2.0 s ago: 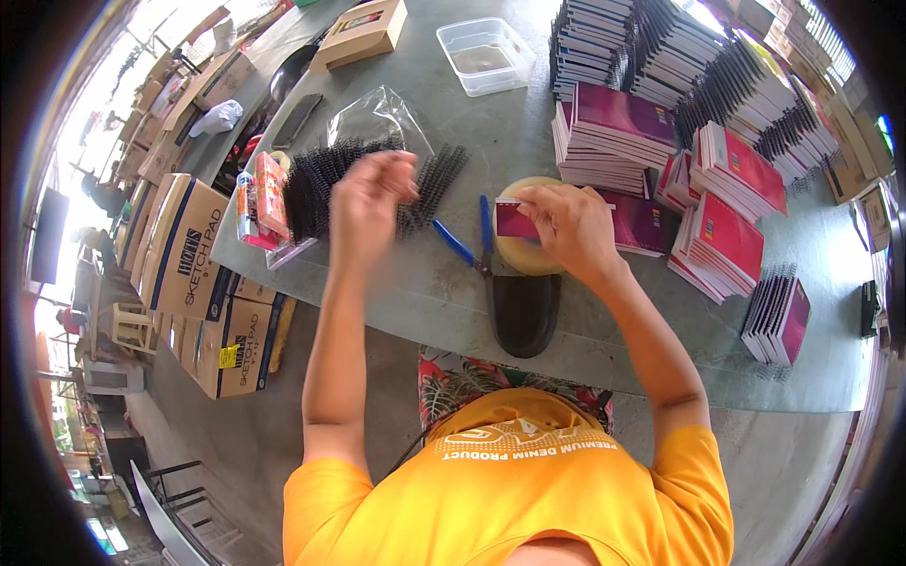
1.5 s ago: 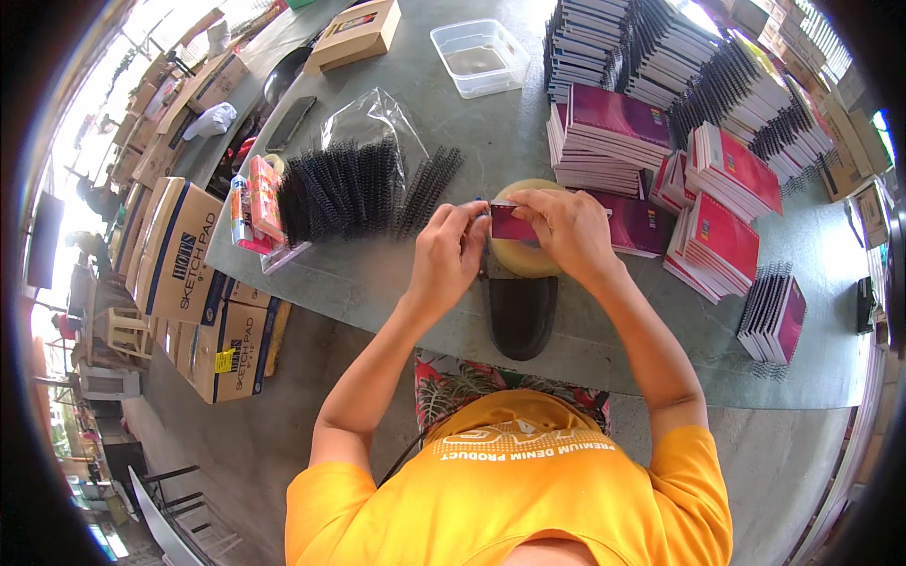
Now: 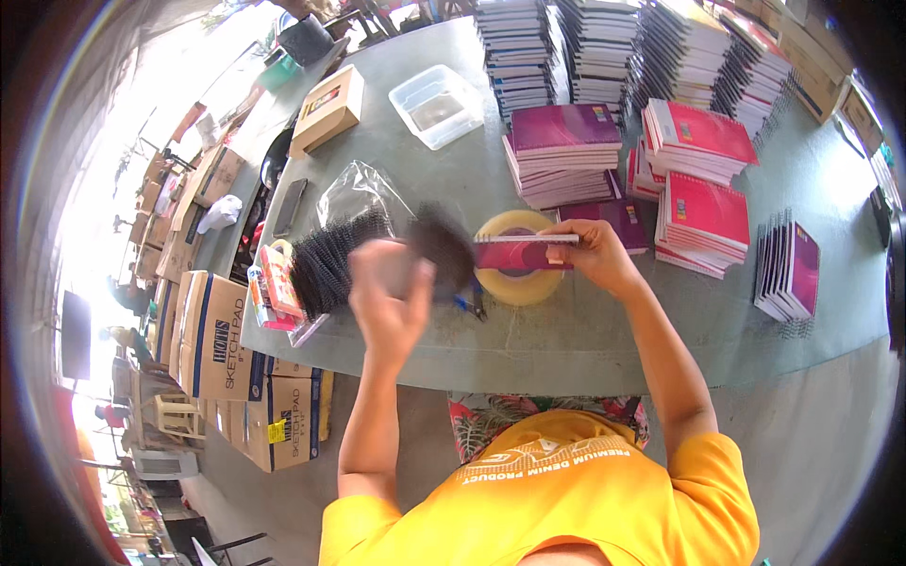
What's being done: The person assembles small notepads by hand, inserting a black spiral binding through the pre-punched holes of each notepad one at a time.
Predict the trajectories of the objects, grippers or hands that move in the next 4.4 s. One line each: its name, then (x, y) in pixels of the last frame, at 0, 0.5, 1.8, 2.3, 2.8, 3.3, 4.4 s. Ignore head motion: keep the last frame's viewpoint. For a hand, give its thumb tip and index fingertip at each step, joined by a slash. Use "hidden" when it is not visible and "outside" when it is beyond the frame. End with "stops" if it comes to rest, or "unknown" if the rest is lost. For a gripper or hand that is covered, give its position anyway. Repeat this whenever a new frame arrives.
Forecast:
purple notepad: (524, 253) (526, 257) (518, 253) (503, 258) (517, 252) (828, 255) (804, 268)
black rubber pad: (440, 250) (488, 272) (531, 353) (531, 353) (531, 353) (531, 353) (545, 355)
black spiral coil: (467, 241) hidden (511, 249) (493, 250) (520, 233) (854, 218) (790, 263)
left hand: (448, 281)/(437, 257) (471, 277)/(479, 244) (536, 295)/(538, 265) (557, 255)/(561, 239) (499, 257)/(488, 244) (576, 337)/(587, 308) (546, 355)/(551, 332)
right hand: (545, 253)/(535, 239) (541, 256)/(530, 242) (541, 254)/(531, 236) (541, 257)/(534, 252) (544, 254)/(550, 241) (814, 251)/(816, 230) (592, 258)/(582, 232)

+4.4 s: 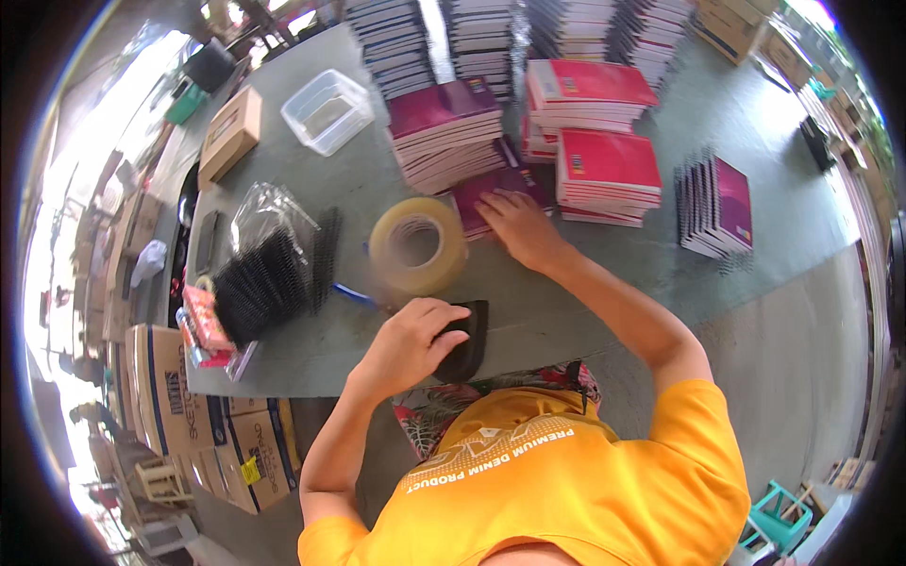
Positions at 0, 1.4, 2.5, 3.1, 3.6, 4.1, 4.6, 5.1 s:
purple notepad: (500, 200) (398, 248) (396, 252) (398, 257) (399, 252) (418, 241) (426, 239) (433, 239)
black rubber pad: (462, 340) (443, 342) (443, 342) (443, 342) (443, 342) (332, 273) (352, 269) (367, 247)
black spiral coil: hidden (326, 271) (349, 266) (349, 270) (343, 270) (376, 242) (393, 244) (420, 237)
left hand: (460, 339)/(460, 316) (322, 277)/(313, 276) (360, 271)/(355, 268) (347, 259)/(358, 281) (351, 278)/(344, 264) (371, 297)/(348, 267) (364, 291)/(356, 262) (369, 268)/(351, 233)
right hand: (495, 231)/(478, 208) (387, 249)/(389, 246) (379, 251)/(381, 243) (387, 257)/(376, 251) (373, 264)/(368, 247) (438, 230)/(429, 216) (441, 240)/(428, 226) (442, 245)/(429, 230)

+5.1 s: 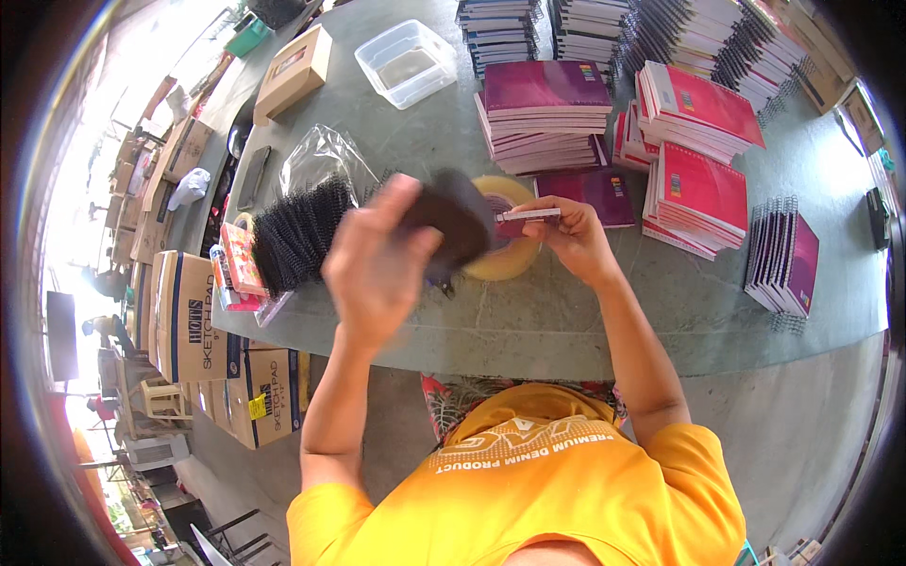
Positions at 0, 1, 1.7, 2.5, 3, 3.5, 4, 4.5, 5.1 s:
purple notepad: (515, 224) (504, 228) (484, 231) (842, 256) (795, 253) (804, 259) stops
purple notepad: (587, 195) (587, 195) (587, 195) (587, 195) (587, 195) (581, 195) (585, 193) (484, 214) (482, 225)
black rubber pad: (450, 224) (504, 307) stops
black spiral coil: (498, 216) (490, 222) (463, 223) (863, 270) (809, 265) hidden hidden hidden hidden
black spiral coil: hidden hidden hidden hidden hidden hidden (369, 234) (303, 226) (422, 226)
left hand: (443, 244)/(431, 200) (505, 262)/(508, 227) (546, 229)/(548, 217) (588, 329)/(611, 300) (576, 342)/(586, 318) (498, 296)/(500, 280) (387, 247)/(377, 254) (314, 225)/(297, 215) (432, 236)/(424, 225)
right hand: (521, 230)/(510, 211) (517, 233)/(504, 210) (524, 233)/(518, 221) (841, 256)/(840, 231) (803, 259)/(813, 254) (576, 231)/(571, 202) (617, 204)/(612, 189) (483, 209)/(468, 203) (480, 221)/(460, 209)

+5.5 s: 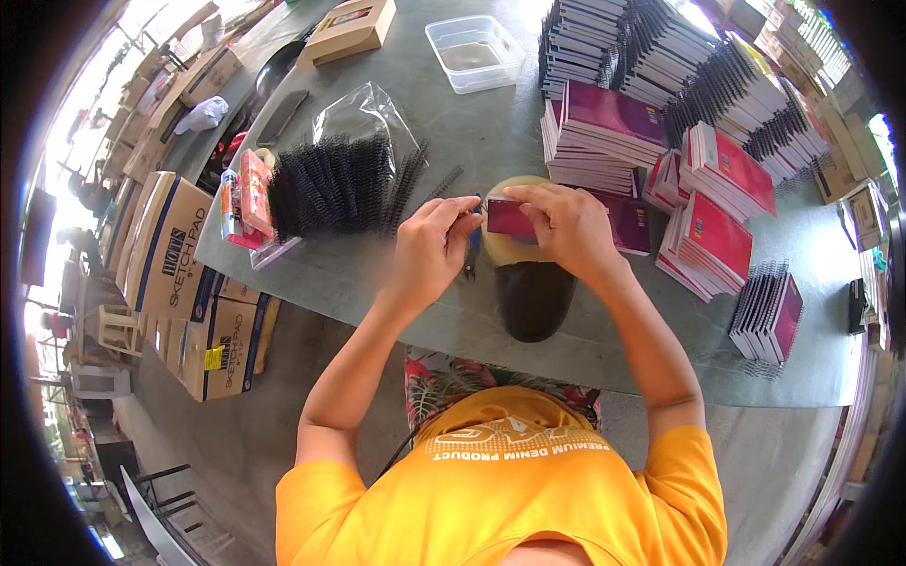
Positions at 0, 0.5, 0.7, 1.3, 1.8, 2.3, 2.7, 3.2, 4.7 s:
purple notepad: (527, 218) (533, 218) (529, 217) (534, 222) (537, 223) (540, 226) (559, 229) (550, 213) (554, 234)
black rubber pad: (534, 300) (534, 300) (534, 300) (538, 307) (482, 203) (496, 185) (544, 230) (544, 234) (523, 312)
black spiral coil: (473, 207) (484, 203) (468, 208) (485, 215) (499, 197) (517, 209) (521, 198) (526, 184) (528, 222)
left hand: (472, 216)/(471, 203) (473, 209)/(477, 189) (455, 224)/(459, 201) (519, 296)/(507, 258) (447, 219)/(456, 183) (471, 208)/(489, 168) (506, 222)/(511, 181) (516, 223)/(522, 187) (566, 236)/(573, 224)
right hand: (527, 212)/(512, 198) (509, 211)/(501, 197) (499, 207)/(498, 196) (499, 221)/(500, 202) (560, 226)/(554, 206) (561, 231)/(555, 213) (555, 235)/(549, 216) (560, 229)/(554, 208) (575, 245)/(580, 229)

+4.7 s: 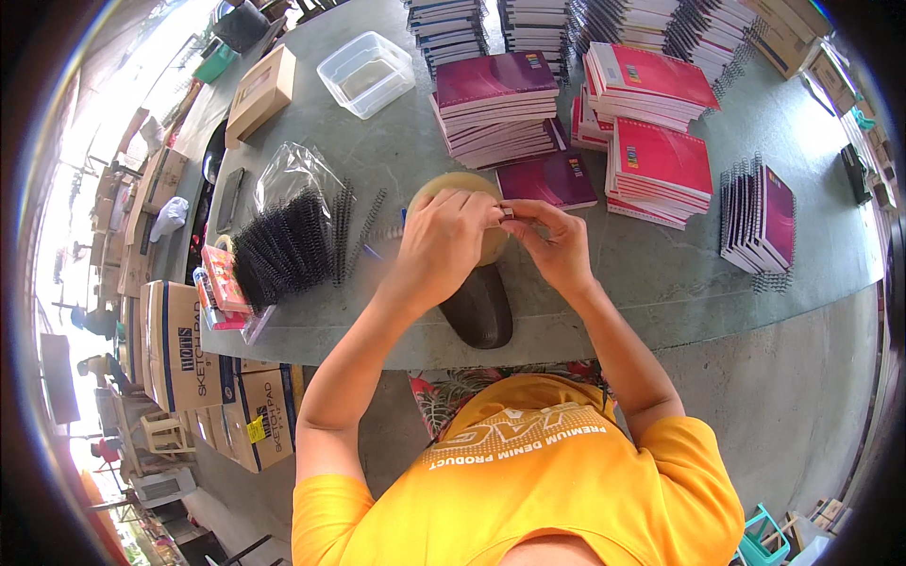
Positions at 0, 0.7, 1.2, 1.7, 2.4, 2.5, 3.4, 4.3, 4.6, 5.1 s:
purple notepad: (474, 224) (472, 229) (507, 232) (777, 214) stops
purple notepad: (548, 181) (548, 181) (548, 181) (548, 181) (548, 181) (549, 179) (477, 207) (446, 227) (448, 226) (479, 215)
black spiral coil: (432, 226) (439, 232) (512, 229) (761, 202) stops
black spiral coil: hidden hidden hidden hidden hidden hidden (306, 236) (398, 226) (396, 230) (411, 223)
left hand: (486, 221)/(489, 206) (497, 226)/(499, 214) (454, 233)/(464, 217) (530, 248)/(531, 206) (437, 234)/(437, 212) (395, 231)/(392, 211) (303, 239)/(297, 234) (399, 234)/(392, 226) (403, 235)/(399, 234) (405, 235)/(398, 217)
right hand: (508, 224)/(506, 206) (507, 229)/(510, 219) (524, 242)/(533, 212) (780, 215)/(796, 195) (553, 240)/(547, 209) (527, 226)/(525, 195) (422, 231)/(415, 215) (427, 231)/(421, 216) (437, 225)/(421, 215) (433, 235)/(426, 221)

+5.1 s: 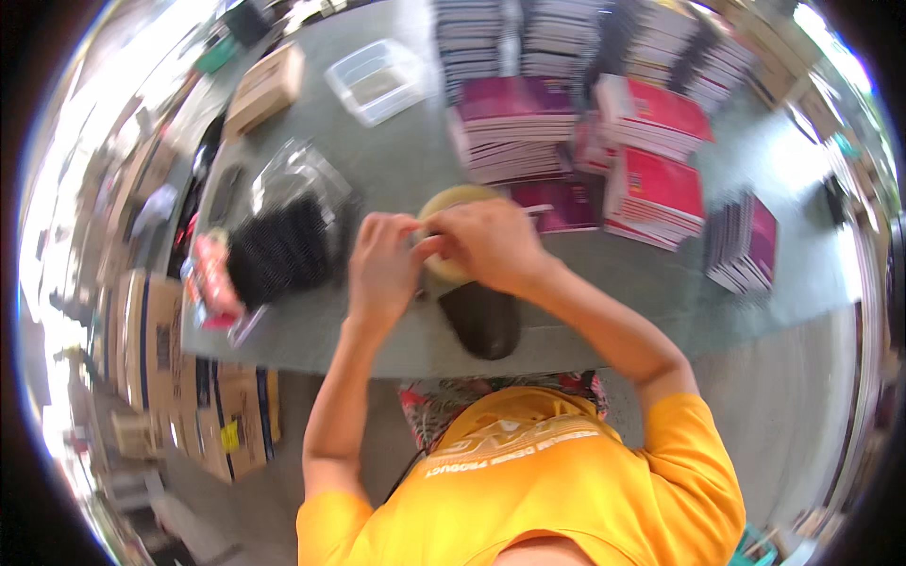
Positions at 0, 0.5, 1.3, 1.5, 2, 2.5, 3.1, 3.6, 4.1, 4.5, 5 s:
purple notepad: (488, 229) (474, 233) (463, 232) (461, 233) (467, 231) (454, 242) (444, 245) (438, 248) (468, 245) (474, 246) (462, 241)
black rubber pad: (481, 320) (481, 320) (413, 279) (448, 306) (455, 291) (461, 323) stops
black spiral coil: (420, 233) (390, 247) (409, 230) (413, 231) (427, 234) (443, 236) (428, 239) (417, 251) (451, 240) (460, 239) (436, 236)
left hand: (414, 245)/(409, 227) (389, 248)/(380, 244) (398, 281)/(372, 264) (419, 291)/(413, 259) (410, 263)/(406, 228) (431, 298)/(435, 271) (414, 260)/(408, 238) (399, 266)/(390, 246) (419, 246)/(416, 236) (421, 241)/(418, 234) (405, 235)/(397, 247)
right hand: (442, 247)/(436, 233) (423, 251)/(417, 233) (471, 231)/(470, 218) (477, 243)/(467, 220) (472, 241)/(460, 221) (469, 245)/(462, 220) (442, 252)/(450, 234) (447, 250)/(443, 243) (477, 245)/(475, 223) (478, 245)/(475, 223) (447, 245)/(463, 234)

